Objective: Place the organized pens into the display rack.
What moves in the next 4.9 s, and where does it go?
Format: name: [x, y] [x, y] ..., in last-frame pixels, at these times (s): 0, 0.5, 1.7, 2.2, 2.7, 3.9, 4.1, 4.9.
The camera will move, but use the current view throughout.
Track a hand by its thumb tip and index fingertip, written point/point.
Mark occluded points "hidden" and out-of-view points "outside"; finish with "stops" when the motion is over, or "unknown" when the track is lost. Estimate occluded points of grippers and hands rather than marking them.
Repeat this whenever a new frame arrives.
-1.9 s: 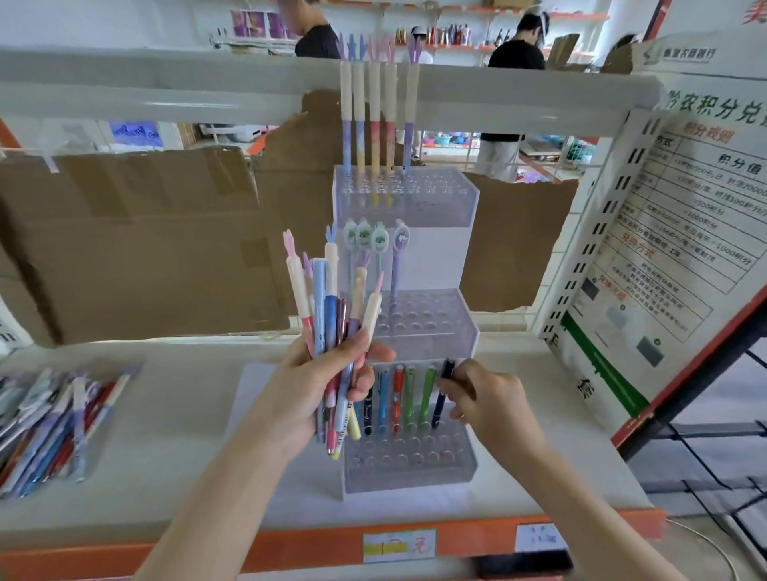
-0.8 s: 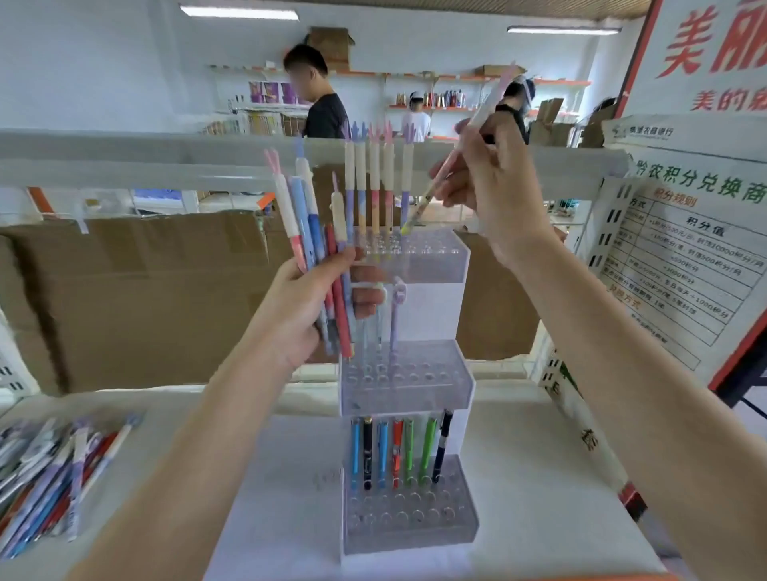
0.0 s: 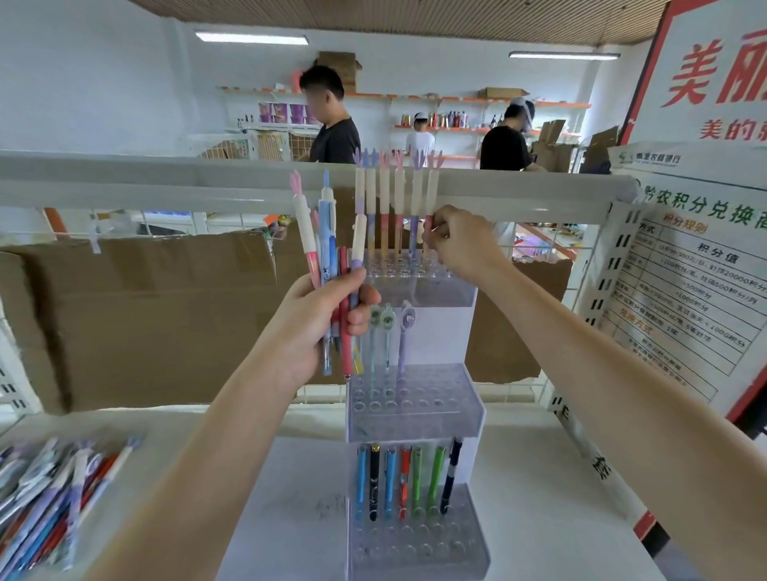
bunch of mostly bunny-ear pens: [334, 278] [364, 284] [353, 290] [374, 294] [355, 301] [352, 293] [345, 294] [304, 318]
purple bunny-ear pen: [356, 268] [392, 269] [445, 226] stops
blue bunny-ear pen: [332, 246] [368, 249] [369, 260] [394, 261] [492, 173] [457, 227] stops
pink bunny-ear pen: [313, 261] [345, 265] [336, 267] [356, 270] [338, 279] [333, 271] [326, 271] [329, 286]
light blue oval-topped pen: [327, 278] [358, 281] [346, 290] [366, 294] [347, 303] [344, 293] [337, 294] [288, 319]
slim pinkish-red pen: [345, 311] [375, 324] [368, 318] [389, 321] [374, 325] [372, 314] [368, 313] [322, 344]
left hand: [367, 275]/[367, 277] [397, 276]/[410, 282] [390, 282]/[387, 292] [406, 283]/[416, 289] [389, 290]/[395, 300] [386, 279]/[393, 283] [379, 289]/[389, 286] [337, 317]/[348, 324]
right hand: [426, 226]/[429, 234] [380, 258]/[391, 282] [440, 235]/[445, 236] [391, 266]/[397, 286] [484, 169]/[488, 174] [458, 247]/[462, 243] [427, 246]/[423, 260] [333, 262]/[341, 276]

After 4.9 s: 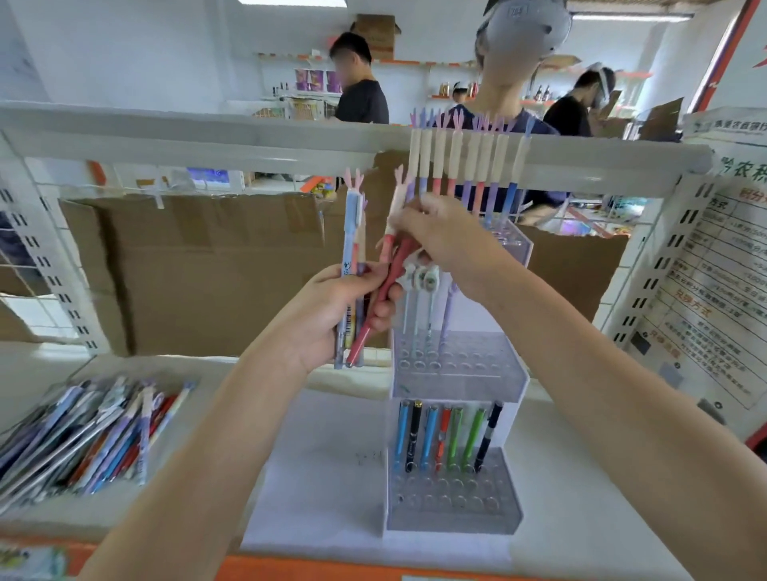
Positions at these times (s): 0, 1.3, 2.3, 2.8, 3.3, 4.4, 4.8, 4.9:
bunch of mostly bunny-ear pens: [362, 273] [332, 272] [366, 257] [348, 270] [351, 267] [381, 305] stops
pink bunny-ear pen: [388, 243] [412, 191] stops
light blue oval-topped pen: [346, 273] [321, 266] [361, 252] [453, 165] [446, 155] [491, 263] [486, 273] [489, 277]
pink bunny-ear pen: hidden [335, 260] [342, 255] [345, 253] [358, 248] [389, 289] stops
purple bunny-ear pen: hidden hidden hidden hidden [341, 259] [369, 301] stops
slim pinkish-red pen: [378, 300] [354, 291] [371, 313] [355, 289] [357, 291] [383, 326] stops
left hand: [393, 274]/[403, 281] [366, 262]/[384, 268] [385, 265]/[395, 267] [356, 242]/[379, 268] [365, 241]/[372, 261] [393, 285]/[400, 302] stops
right hand: [390, 221]/[397, 236] [407, 202]/[419, 219] [352, 236]/[384, 253] [448, 153]/[455, 158] [451, 144]/[450, 144] [487, 257]/[492, 256] [480, 268]/[490, 271] [478, 269]/[491, 274]

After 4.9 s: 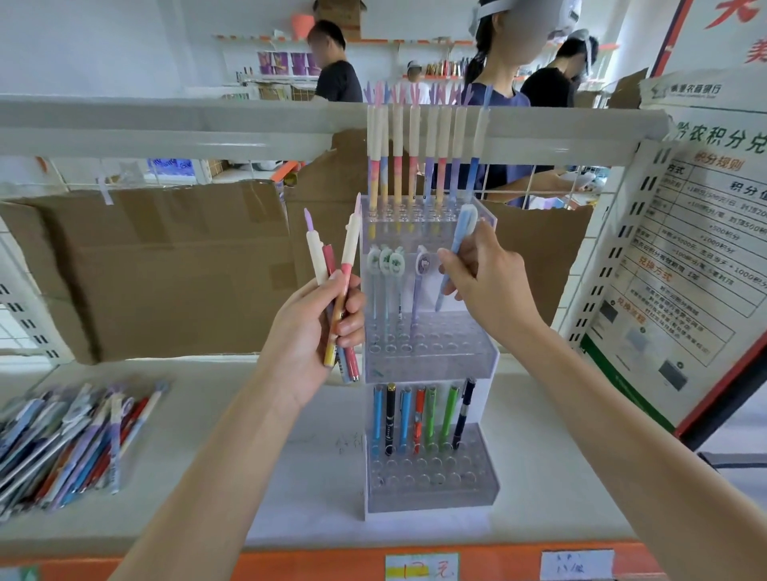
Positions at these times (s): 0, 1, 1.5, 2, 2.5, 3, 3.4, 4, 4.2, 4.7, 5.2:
bunch of mostly bunny-ear pens: [337, 290] [336, 294] [339, 299] [351, 267] [313, 270] [322, 269] [329, 267] [352, 235] hidden hidden hidden
light blue oval-topped pen: [453, 255] [432, 290] stops
pink bunny-ear pen: [345, 273] [345, 277] [347, 283] [369, 256] [422, 136] [389, 170] stops
purple bunny-ear pen: [324, 287] [323, 292] [325, 296] [341, 269] [308, 264] [317, 262] [326, 260] [353, 244] [393, 179] [406, 161] [400, 169]
slim pinkish-red pen: [342, 311] [342, 316] [343, 320] [353, 279] [320, 274] [330, 273] [336, 258] [323, 250] [319, 247] [314, 258] [329, 276]
left hand: [349, 270]/[361, 288] [348, 273]/[360, 287] [352, 279]/[362, 294] [364, 256]/[385, 266] [326, 247]/[343, 262] [335, 255]/[347, 271] [321, 240]/[366, 262] [359, 242]/[365, 224] [328, 237]/[347, 221] [324, 248]/[345, 234] [334, 267]/[362, 260]
right hand: [442, 248]/[456, 252] [423, 295]/[440, 311] [419, 305]/[437, 312] [363, 247]/[365, 267] [417, 149]/[422, 141] [382, 184]/[392, 179] [388, 179]/[396, 180] [343, 276]/[359, 275] [368, 200]/[378, 219] [395, 181]/[402, 189] [392, 190]/[412, 201]

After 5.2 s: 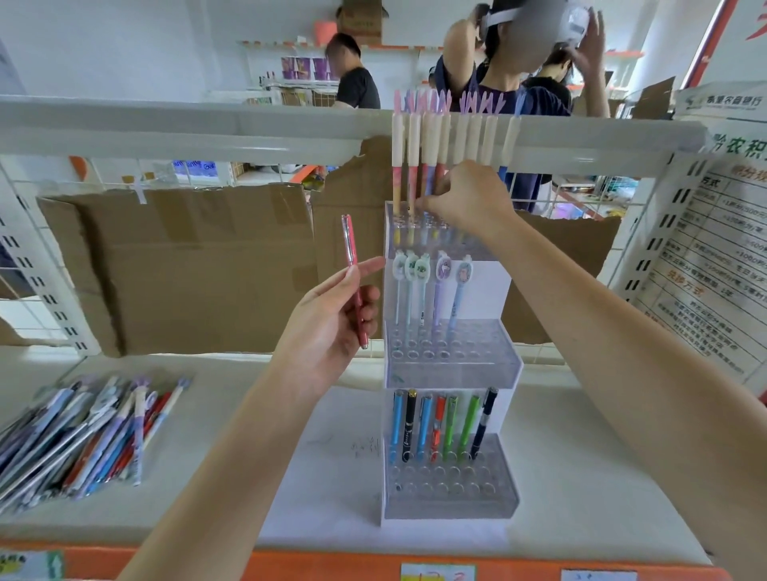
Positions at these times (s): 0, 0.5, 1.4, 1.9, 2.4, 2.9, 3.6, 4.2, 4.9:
slim pinkish-red pen: [356, 280] [386, 300] [507, 403] [508, 409] [497, 425] stops
bunch of assorted pens: hidden hidden hidden hidden hidden hidden [117, 426] [143, 425] [170, 408]
left hand: [361, 272]/[389, 265] [390, 297]/[421, 301] [422, 493]/[416, 481] [419, 487]/[415, 478] [416, 484]/[414, 476] [375, 481]/[372, 476] [103, 431]/[67, 424] [193, 430]/[129, 423] [168, 417]/[156, 410]
right hand: [418, 196]/[439, 208] [412, 245]/[417, 270] [503, 398]/[508, 408] [504, 403]/[509, 413] [495, 423]/[500, 423] [449, 485]/[449, 477] [152, 435]/[165, 446] [203, 431]/[194, 443] [222, 429]/[215, 430]

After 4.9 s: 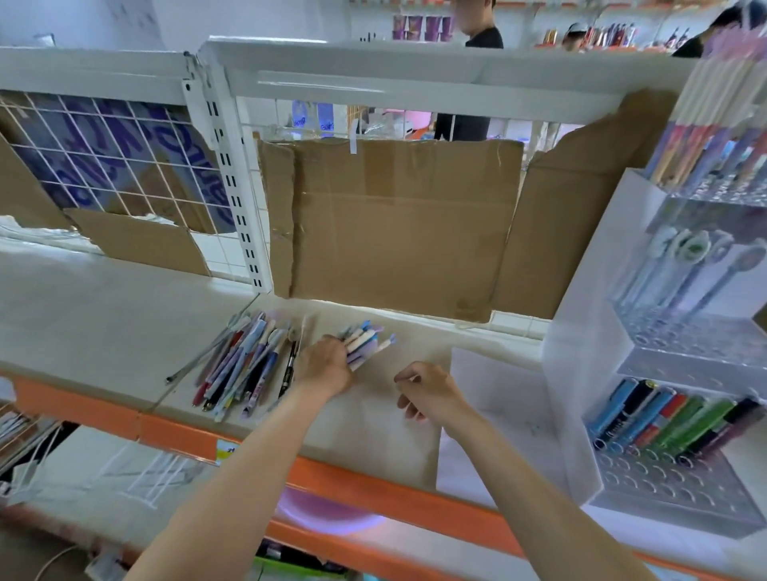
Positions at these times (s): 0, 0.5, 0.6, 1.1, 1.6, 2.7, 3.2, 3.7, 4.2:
bunch of assorted pens: [348, 352] [373, 317] [388, 336] [433, 338] [553, 328] [646, 349] [628, 327] [620, 331] [626, 341]
pale translucent oval-topped pen: hidden hidden hidden [456, 329] [636, 297] [719, 281] [714, 281] [720, 288] [733, 289]
pale green oval-topped pen: hidden hidden hidden hidden hidden [663, 345] [645, 324] [638, 330] [646, 337]
bright green pen: hidden [405, 354] [411, 357] [445, 370] [569, 363] [661, 383] [643, 356] [638, 365] [647, 378]
orange-red pen: hidden hidden hidden [437, 351] [558, 343] [642, 358] [628, 337] [622, 342] [628, 351]
left hand: [345, 360]/[332, 351] [398, 319]/[386, 313] [417, 341]/[399, 328] [457, 353]/[461, 351] [592, 338]/[580, 319] [674, 344]/[663, 332] [661, 327]/[648, 314] [662, 336]/[641, 323] [679, 350]/[643, 331]
right hand: [405, 381]/[394, 381] [420, 358]/[390, 356] [420, 354]/[395, 346] [461, 320]/[454, 333] [645, 274]/[653, 290] [720, 290]/[730, 308] [714, 300]/[721, 311] [701, 297]/[722, 307] [727, 304]/[738, 313]

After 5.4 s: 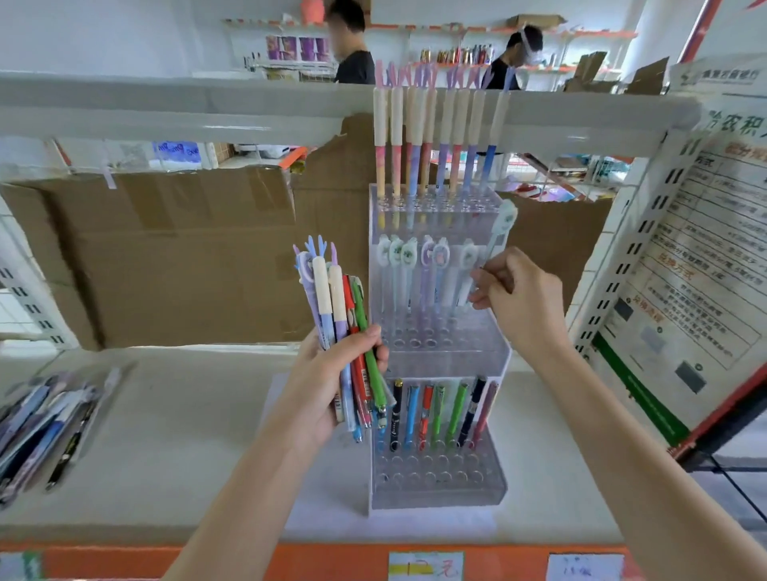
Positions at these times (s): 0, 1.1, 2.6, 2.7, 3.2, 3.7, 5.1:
bunch of assorted pens: [340, 340] [356, 347] [303, 442] [305, 443] [306, 448] [313, 453] [320, 454]
pale green oval-topped pen: [487, 260] [477, 285] stops
bright green pen: [368, 345] [383, 354] [388, 422] [386, 423] [379, 432] [378, 425] [378, 425]
orange-red pen: [357, 351] [370, 360] [321, 451] [322, 451] [325, 453] [330, 459] [410, 408]
left hand: [386, 336]/[376, 326] [399, 351]/[394, 338] [342, 439]/[336, 420] [351, 437]/[337, 421] [345, 445]/[336, 431] [358, 470]/[351, 447] [350, 451]/[361, 448]
right hand: [479, 270]/[483, 278] [410, 322]/[412, 331] [387, 415]/[401, 423] [388, 418]/[404, 430] [384, 424]/[401, 442] [357, 437]/[360, 442] [410, 404]/[422, 415]

